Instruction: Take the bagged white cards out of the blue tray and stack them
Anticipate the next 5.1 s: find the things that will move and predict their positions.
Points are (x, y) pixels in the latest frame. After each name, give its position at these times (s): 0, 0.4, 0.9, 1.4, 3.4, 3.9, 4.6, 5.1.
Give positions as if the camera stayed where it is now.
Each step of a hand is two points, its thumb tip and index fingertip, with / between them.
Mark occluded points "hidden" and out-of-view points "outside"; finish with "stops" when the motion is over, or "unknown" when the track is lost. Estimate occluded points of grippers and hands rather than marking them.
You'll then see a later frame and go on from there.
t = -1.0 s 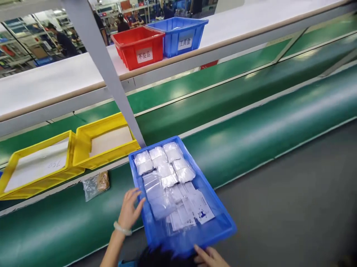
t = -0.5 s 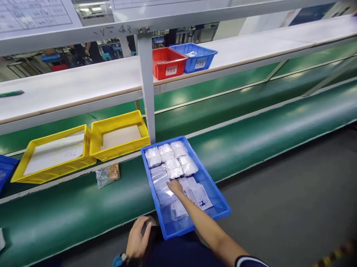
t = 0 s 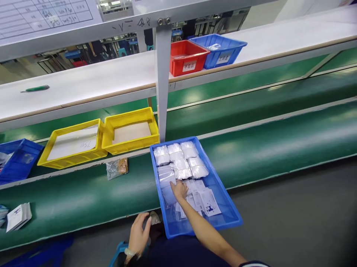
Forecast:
bundle of empty clear plastic bags: (167, 185) (166, 182) (167, 181) (171, 192) (130, 205) (70, 204) (76, 192) (76, 192)
right hand: (171, 182)/(175, 182) (169, 176)/(170, 178) (162, 171)/(162, 172) (171, 184)/(169, 184) (119, 248)/(114, 232) (130, 214)/(127, 209) (205, 195)/(208, 194) (194, 187)/(196, 184)

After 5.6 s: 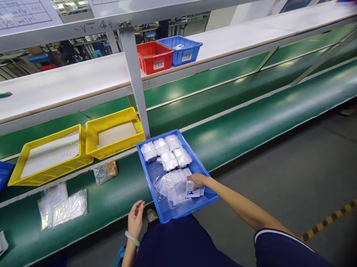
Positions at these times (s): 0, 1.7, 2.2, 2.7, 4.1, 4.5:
neat stack of white cards: (194, 188) (121, 191) stops
white card in clear zip bag: (182, 190) (189, 186) (158, 209) (143, 213) (143, 219) (134, 212)
left hand: (144, 204)/(142, 202) (111, 184)/(113, 185) (155, 204)/(156, 200) (144, 210)/(143, 206) (142, 216)/(142, 213) (134, 211)/(133, 207)
right hand: (185, 177)/(187, 177) (191, 183)/(189, 184) (165, 193)/(164, 189) (181, 186)/(181, 185) unknown

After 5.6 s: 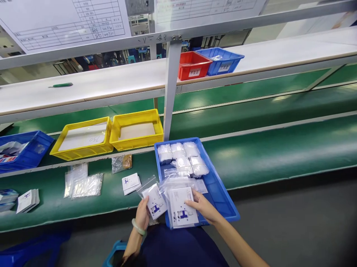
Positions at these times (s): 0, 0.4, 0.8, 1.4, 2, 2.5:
white card in clear zip bag: (154, 200) (153, 213) (149, 225) (151, 225) (126, 245) hidden
bunch of bagged white cards: (181, 204) (154, 210) (150, 223) (151, 224) (129, 242) hidden
loose bunch of white cards: (198, 186) (198, 186) (182, 190) (170, 192) (179, 201) (138, 191)
left hand: (150, 194)/(152, 193) (152, 207)/(151, 201) (147, 217)/(146, 208) (150, 216)/(148, 205) (123, 237)/(123, 230) unknown
right hand: (184, 198)/(179, 189) (179, 196)/(180, 187) (194, 181)/(197, 180) (173, 184)/(175, 182) (181, 196)/(185, 191) (142, 189)/(146, 184)

